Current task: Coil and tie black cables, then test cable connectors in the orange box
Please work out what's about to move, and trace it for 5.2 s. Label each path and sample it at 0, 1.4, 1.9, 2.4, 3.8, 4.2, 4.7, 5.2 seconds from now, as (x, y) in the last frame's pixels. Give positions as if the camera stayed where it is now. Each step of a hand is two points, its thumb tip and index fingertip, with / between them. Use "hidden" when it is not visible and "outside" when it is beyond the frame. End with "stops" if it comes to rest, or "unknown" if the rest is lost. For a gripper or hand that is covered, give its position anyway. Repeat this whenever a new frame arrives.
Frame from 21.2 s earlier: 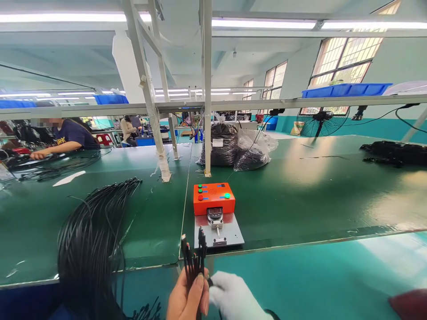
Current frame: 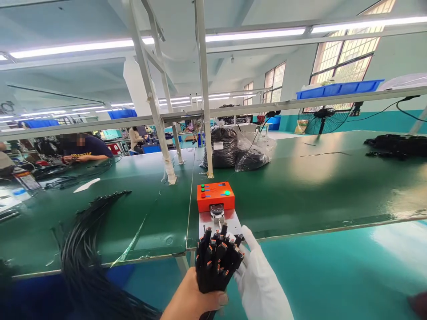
thick bundle of black cables with orange-tipped connectors: (216, 262) (186, 253) (186, 250) (187, 248) (195, 249) (194, 246) (204, 247) (203, 247)
single black cable with connector: hidden (237, 262) (224, 249) (223, 249) (224, 246) (224, 245) (226, 235) (234, 245)
left hand: (228, 301)/(224, 294) (206, 263)/(201, 246) unknown
right hand: (250, 243)/(244, 225) (232, 251)/(227, 257) (220, 239)/(220, 246) (217, 248)/(218, 254) (220, 235)/(221, 245) (219, 239)/(220, 246) (221, 237)/(215, 236) (226, 236)/(228, 244)

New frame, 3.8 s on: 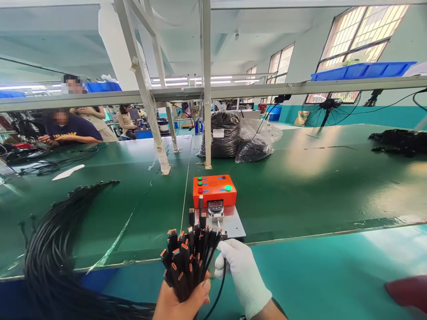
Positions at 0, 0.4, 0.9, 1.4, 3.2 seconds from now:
thick bundle of black cables with orange-tipped connectors: (189, 262) (188, 259) (201, 262) (200, 261) (128, 217)
single black cable with connector: (225, 254) (224, 252) (230, 247) (240, 258) hidden
left hand: (209, 278)/(203, 261) (208, 276)/(201, 249) (223, 285)/(220, 252) (219, 289)/(217, 285) (153, 212)/(154, 210)
right hand: (220, 240)/(220, 252) (219, 244)/(219, 253) (225, 253)/(216, 246) (230, 247)/(230, 254) unknown

